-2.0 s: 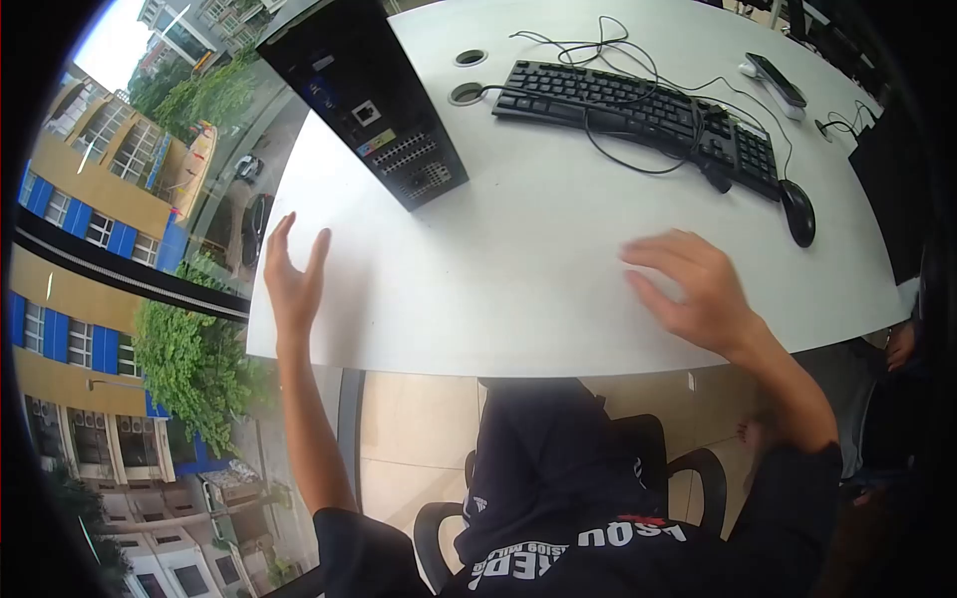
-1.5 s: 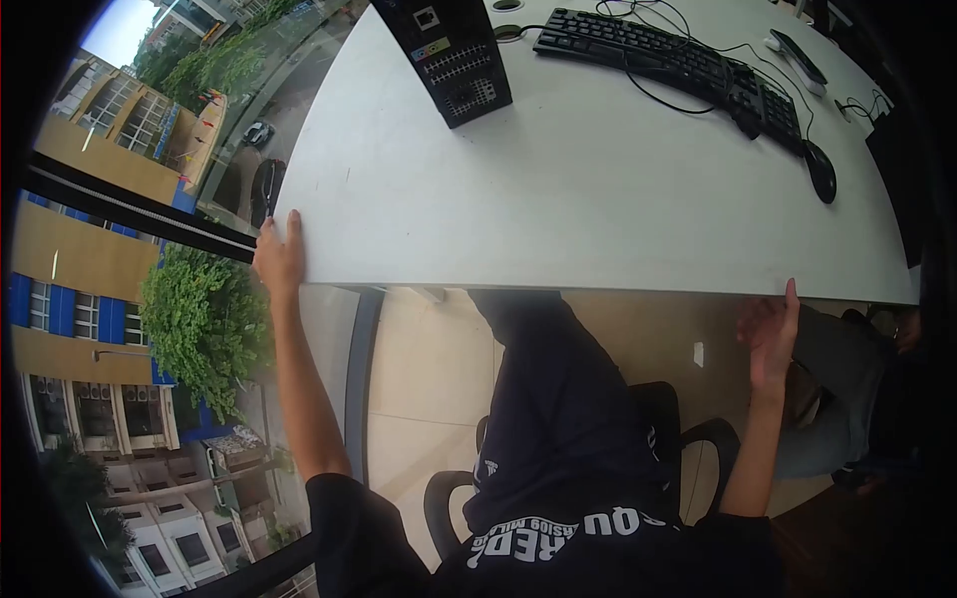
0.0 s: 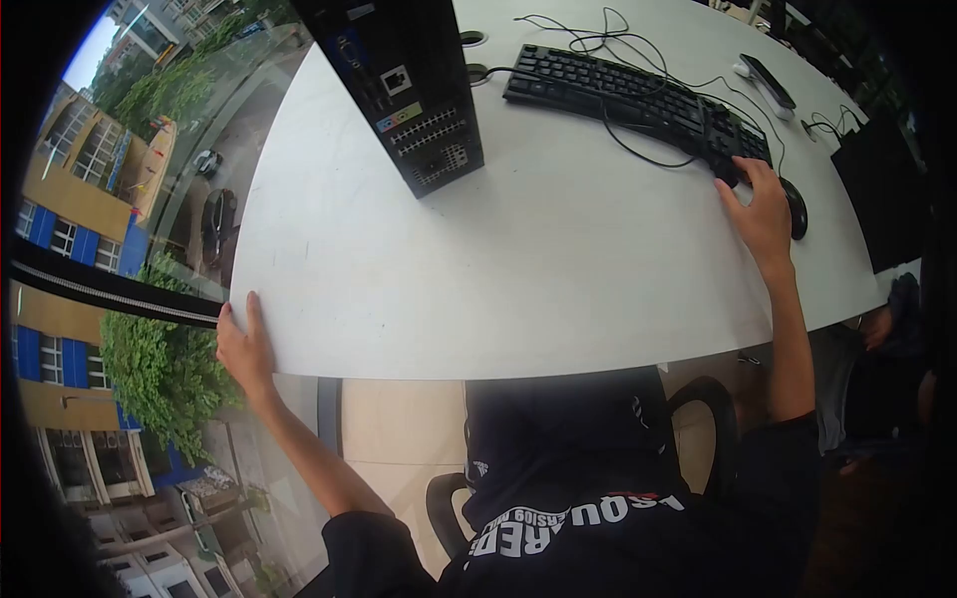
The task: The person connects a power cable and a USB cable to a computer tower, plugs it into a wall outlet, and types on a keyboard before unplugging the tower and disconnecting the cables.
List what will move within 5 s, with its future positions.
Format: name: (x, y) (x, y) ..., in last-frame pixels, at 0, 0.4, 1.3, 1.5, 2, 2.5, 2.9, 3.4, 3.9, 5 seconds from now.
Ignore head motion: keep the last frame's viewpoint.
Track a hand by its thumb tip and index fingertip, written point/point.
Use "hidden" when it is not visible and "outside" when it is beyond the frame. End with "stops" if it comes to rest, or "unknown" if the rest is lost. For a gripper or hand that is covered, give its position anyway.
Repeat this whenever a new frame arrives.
thick black power cable: (621, 102) (654, 61) (766, 119) (810, 180) (735, 231) (697, 297) (635, 243) (596, 220) (639, 371) (628, 361)
left hand: (251, 296)/(226, 305) (250, 296)/(225, 305) (251, 294)/(225, 304) (252, 293)/(225, 303) (251, 292)/(224, 299) (251, 293)/(223, 300) (249, 295)/(223, 302) (251, 295)/(225, 303) (252, 296)/(225, 304) (408, 201)/(351, 159)
right hand: (723, 183)/(738, 159) (814, 139)/(814, 108) unknown

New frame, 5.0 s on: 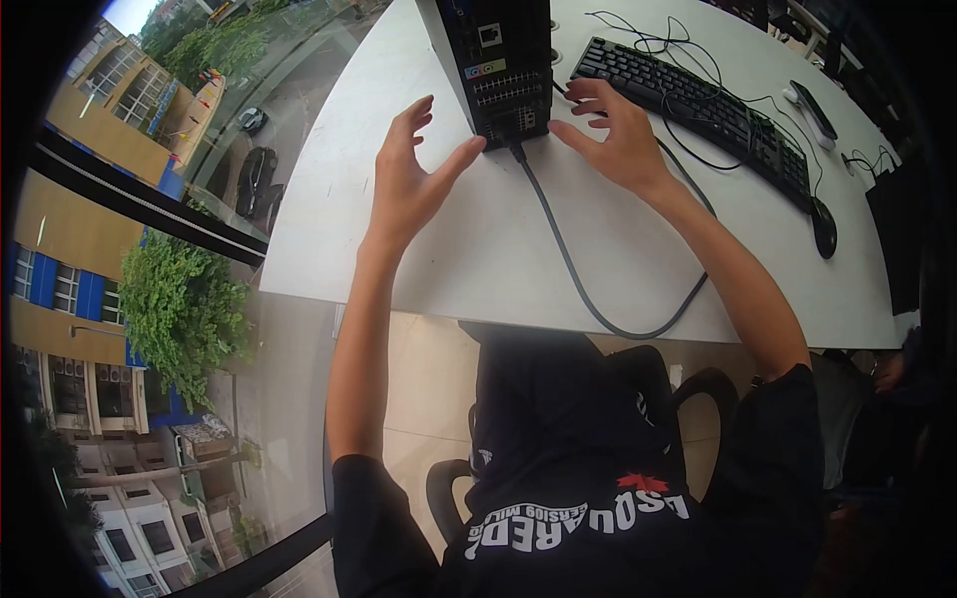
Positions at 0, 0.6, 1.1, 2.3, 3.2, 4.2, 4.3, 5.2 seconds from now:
black computer tower: (490, 60) (505, 61) (512, 78) (516, 100) stops
left hand: (479, 145)/(430, 101) (504, 150)/(456, 88) (503, 149)/(461, 90) (503, 146)/(463, 92) (503, 149)/(472, 92) (501, 148)/(472, 100) stops
right hand: (553, 125)/(570, 88) (521, 143)/(532, 67) (522, 145)/(533, 71) (525, 133)/(531, 88) (531, 143)/(529, 97) stops

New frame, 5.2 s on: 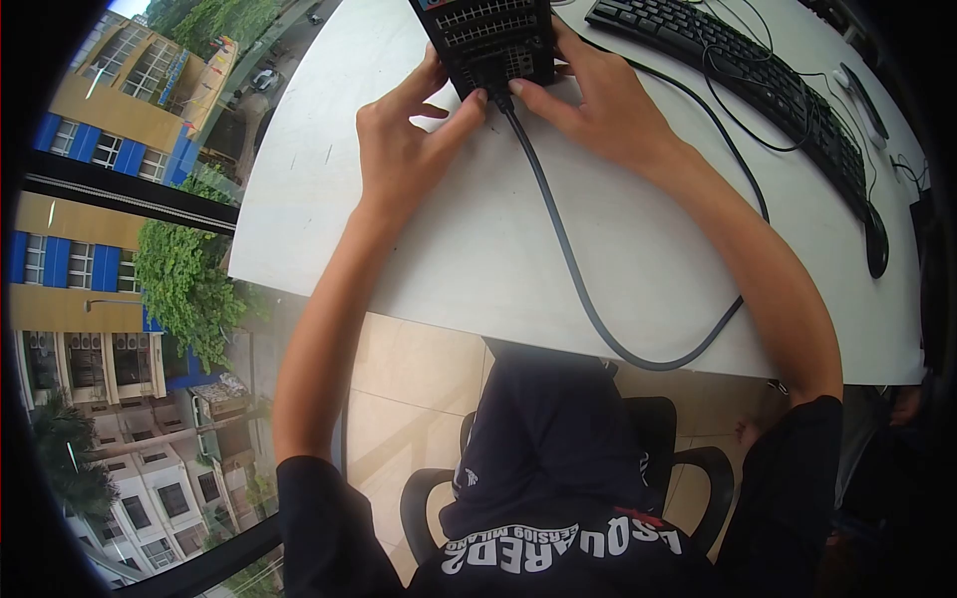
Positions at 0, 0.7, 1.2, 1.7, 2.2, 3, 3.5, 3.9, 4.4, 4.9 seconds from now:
black computer tower: (487, 39) (471, 1) outside outside outside outside outside outside outside outside
black keyboard USB cable: (755, 139) (755, 139) (755, 139) (755, 139) (722, 140) (919, 260) (860, 266) (829, 123) (797, 111) (783, 92)
left hand: (479, 98)/(447, 43) (478, 105)/(435, 42) (465, 109)/(428, 50) (466, 102)/(438, 45) (466, 104)/(435, 47) (428, 75)/(400, 26) unknown
right hand: (518, 84)/(522, 35) (521, 94)/(537, 13) (525, 98)/(541, 20) (761, 15)/(749, 5) (825, 95)/(835, 112) unknown

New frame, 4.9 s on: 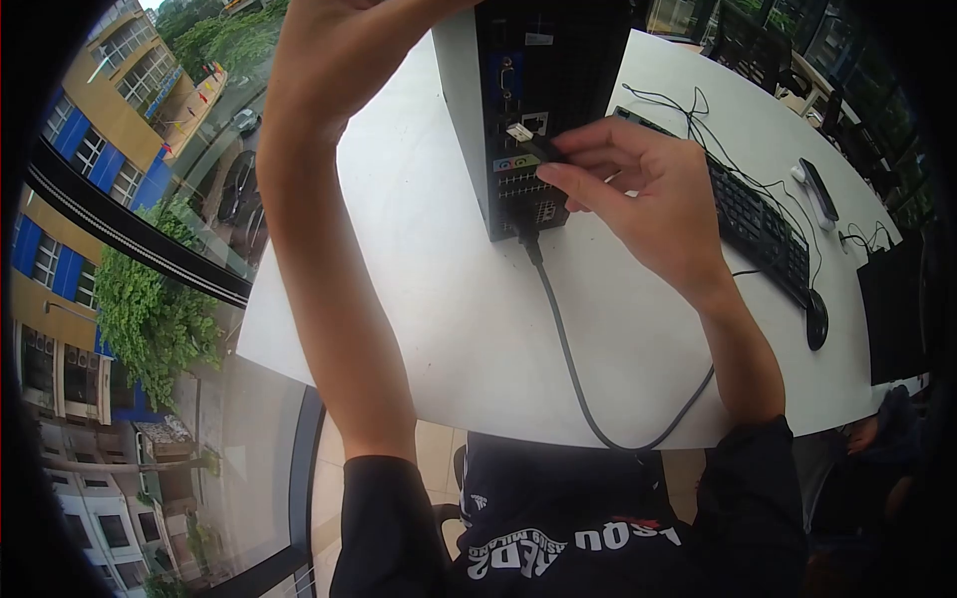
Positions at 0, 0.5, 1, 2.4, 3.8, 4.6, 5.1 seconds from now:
black computer tower: (531, 97) (527, 97) (528, 91) (539, 76) (518, 83) stops
black keyboard USB cable: (745, 272) (737, 269) (735, 264) (691, 261) (632, 389) stops
thin black mouse USB cable: (709, 132) (709, 132) (709, 132) (709, 132) (687, 126) (828, 200) (640, 269)
right hand: (554, 175)/(552, 155) (542, 157)/(550, 136) (555, 148)/(568, 137) (511, 163)/(526, 170) (719, 119)/(723, 117) unknown

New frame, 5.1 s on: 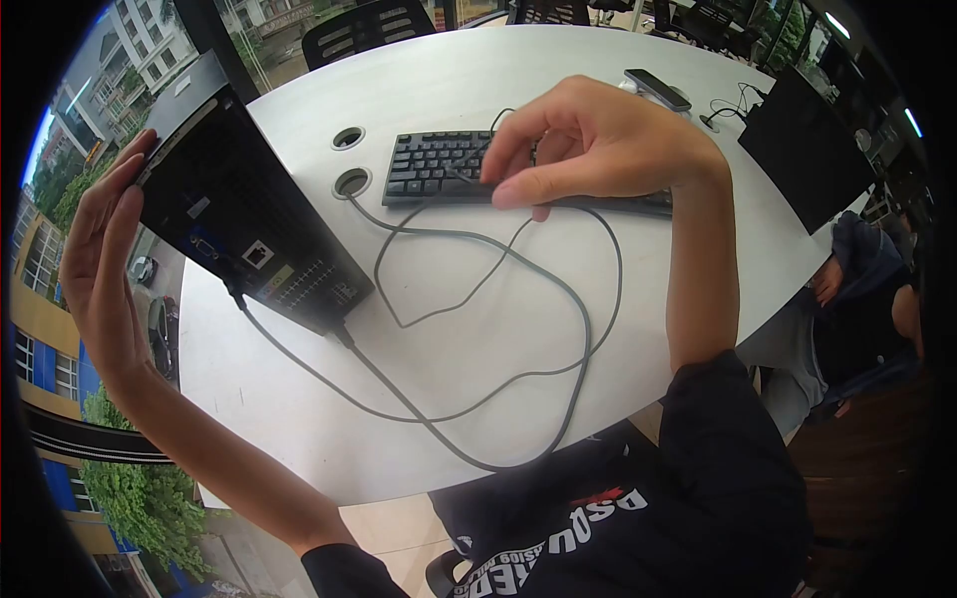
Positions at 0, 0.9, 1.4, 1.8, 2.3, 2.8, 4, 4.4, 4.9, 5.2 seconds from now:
black computer tower: (248, 209) (247, 214) (247, 215) (242, 217) (245, 222) (246, 218) (212, 274) (215, 264) (218, 255) (217, 253)
thin black mouse USB cable: (486, 277) (513, 252) (524, 250) (525, 253) (590, 271) (594, 282) (452, 393) (438, 400) (449, 411) (342, 371)
right hand: (507, 208)/(502, 188) (578, 103)/(588, 117) (598, 156)/(607, 156) (609, 221)/(613, 217) (686, 301)/(697, 283) (611, 240)/(614, 229) (311, 274)/(306, 259) (303, 276)/(300, 257) (289, 292)/(301, 293) (255, 295)/(281, 313)

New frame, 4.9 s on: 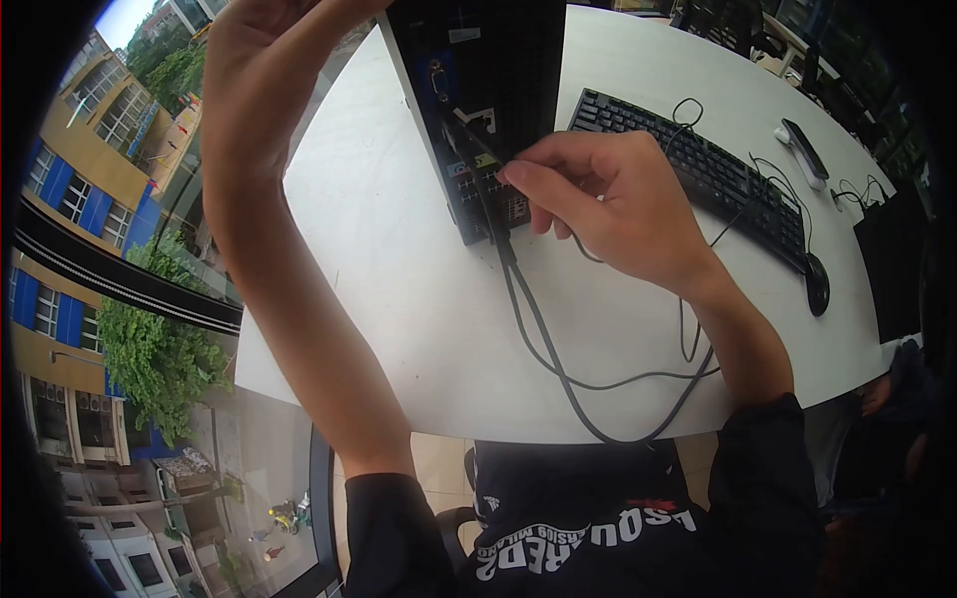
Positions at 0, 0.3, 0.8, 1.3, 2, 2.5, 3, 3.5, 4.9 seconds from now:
thin black mouse USB cable: (688, 356) (616, 278) (607, 290) (635, 288) (644, 297) stops
right hand: (520, 176)/(518, 184) (500, 158)/(502, 194) (482, 147)/(490, 184) (486, 144)/(487, 186) (573, 171)/(571, 160) (540, 196)/(560, 194) (530, 194)/(559, 197) (571, 141)/(587, 89) outside

